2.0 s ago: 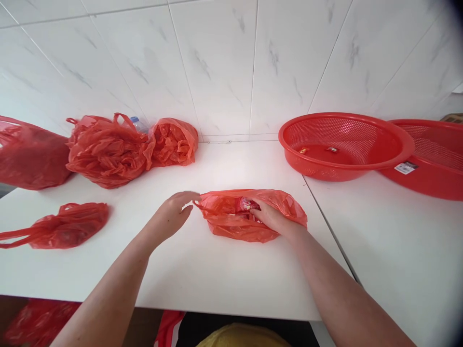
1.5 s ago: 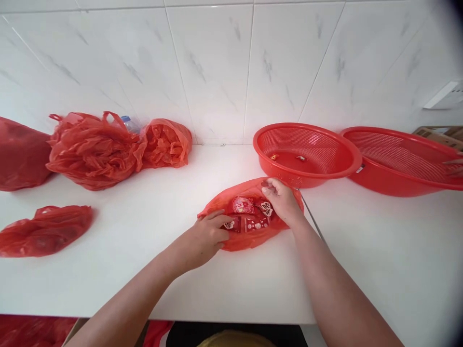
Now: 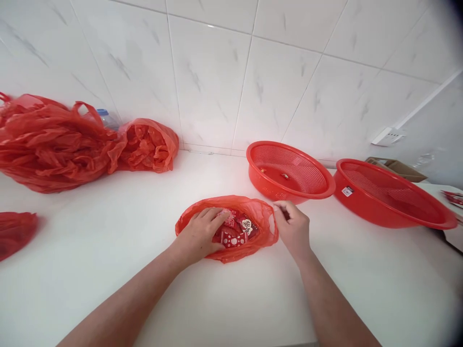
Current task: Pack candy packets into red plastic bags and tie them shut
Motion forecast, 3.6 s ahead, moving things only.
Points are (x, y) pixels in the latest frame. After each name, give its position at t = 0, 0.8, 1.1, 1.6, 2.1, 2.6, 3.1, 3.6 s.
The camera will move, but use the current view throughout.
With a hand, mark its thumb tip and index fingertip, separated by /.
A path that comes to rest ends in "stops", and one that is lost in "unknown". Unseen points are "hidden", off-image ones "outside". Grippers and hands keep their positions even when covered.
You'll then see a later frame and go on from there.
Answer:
red plastic bag of candy packets: (230, 228) (229, 229) (238, 217) (239, 212) (229, 253) (233, 250) (238, 251) (232, 240)
left hand: (220, 243)/(232, 217) (190, 226)/(189, 208) (180, 188)/(180, 173) (172, 128)/(168, 107) (239, 179)/(242, 160) (229, 198)/(229, 203) (232, 214)/(232, 220) (179, 242)/(182, 251)
right hand: (276, 208)/(272, 206) (263, 226)/(272, 218) (290, 195)/(293, 202) (319, 143)/(310, 156) (239, 185)/(239, 195) (253, 199)/(244, 205) (246, 211)/(235, 200) (265, 211)/(259, 208)

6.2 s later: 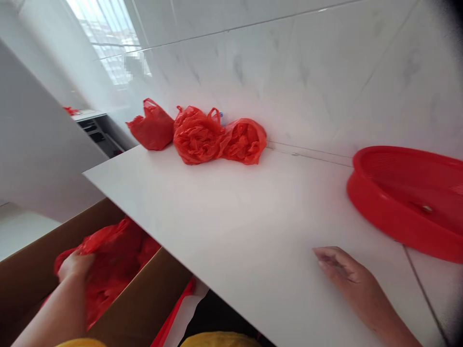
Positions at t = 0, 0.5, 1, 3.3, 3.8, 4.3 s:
red plastic colander: (412, 202) (412, 202) outside outside stops
small red bag stuffed with spare bags: (243, 141) (243, 141) (243, 141) (246, 141) (244, 142) (248, 154)
right hand: (322, 262)/(316, 254) (442, 250)/(447, 226) (443, 305)/(413, 275) unknown

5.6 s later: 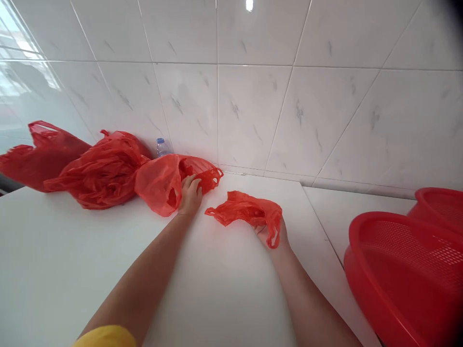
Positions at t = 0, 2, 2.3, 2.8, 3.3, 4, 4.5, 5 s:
thin red plastic bag: (247, 212) (272, 247) (259, 247) (261, 252) (257, 257) (260, 266) (267, 261) (264, 262)
left hand: (205, 189)/(206, 184) (269, 240)/(276, 246) (221, 270)/(220, 274) (239, 265)/(241, 251) (237, 282)/(250, 262) (267, 279)/(274, 259) (269, 287)/(274, 254) (229, 244)/(221, 230)
right hand: (268, 206)/(261, 205) (261, 239)/(259, 226) (268, 245)/(276, 229) (291, 279)/(282, 263) (267, 269)/(267, 245) (295, 247)/(290, 238) (314, 247)/(310, 234) (309, 298)/(299, 281)

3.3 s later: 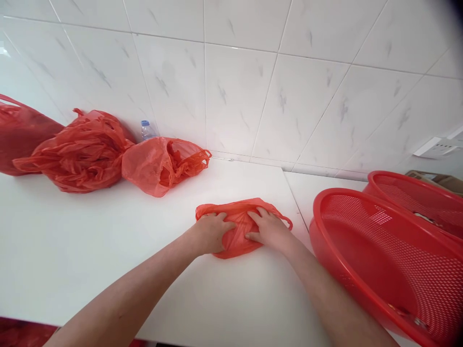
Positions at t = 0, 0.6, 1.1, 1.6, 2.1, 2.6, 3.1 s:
thin red plastic bag: (240, 227) (242, 233) (248, 229) (244, 228) (258, 229) (252, 227) (250, 228)
left hand: (223, 246)/(234, 232) (247, 242)/(254, 227) (248, 248)/(254, 225) (215, 215)/(209, 204) (207, 211)/(209, 204) (201, 200)/(202, 200) (224, 233)/(231, 230)
right hand: (248, 236)/(249, 219) (270, 215)/(267, 209) (284, 214)/(282, 205) (273, 239)/(266, 227) (229, 237)/(218, 222) (230, 226)/(223, 219) (260, 232)/(257, 226)

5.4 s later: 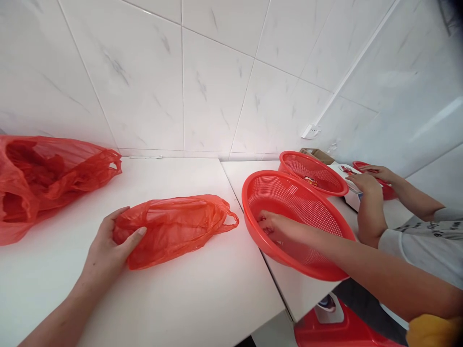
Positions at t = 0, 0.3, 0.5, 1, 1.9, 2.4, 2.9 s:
bunch of red and white candy packets: hidden (275, 208) (262, 184) (179, 220) stops
small red-orange candy packet: hidden (279, 234) (279, 234) hidden hidden (278, 217) (223, 224)
left hand: (145, 226)/(128, 209) (140, 227)/(115, 210) (136, 227)/(120, 214) (126, 226)/(124, 222) unknown

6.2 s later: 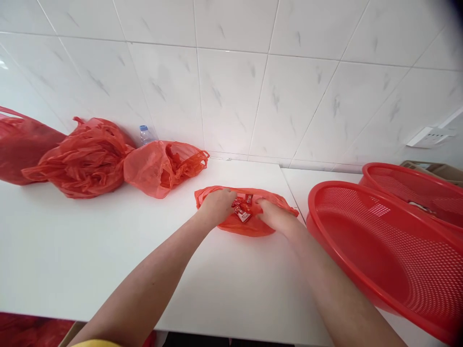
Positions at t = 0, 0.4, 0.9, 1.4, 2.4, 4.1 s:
thin red plastic bag: (245, 212) (245, 208) (243, 209) (245, 206) (248, 197) (246, 200)
left hand: (230, 208)/(231, 204) (228, 210)/(232, 204) (223, 202)/(229, 196) (224, 198)/(231, 189) (213, 168)/(203, 147) (229, 180)/(234, 183)
right hand: (256, 214)/(256, 212) (253, 208)/(251, 205) (255, 211)/(249, 212) (260, 212)/(250, 198) (291, 180)/(291, 184) (255, 186)/(255, 189)

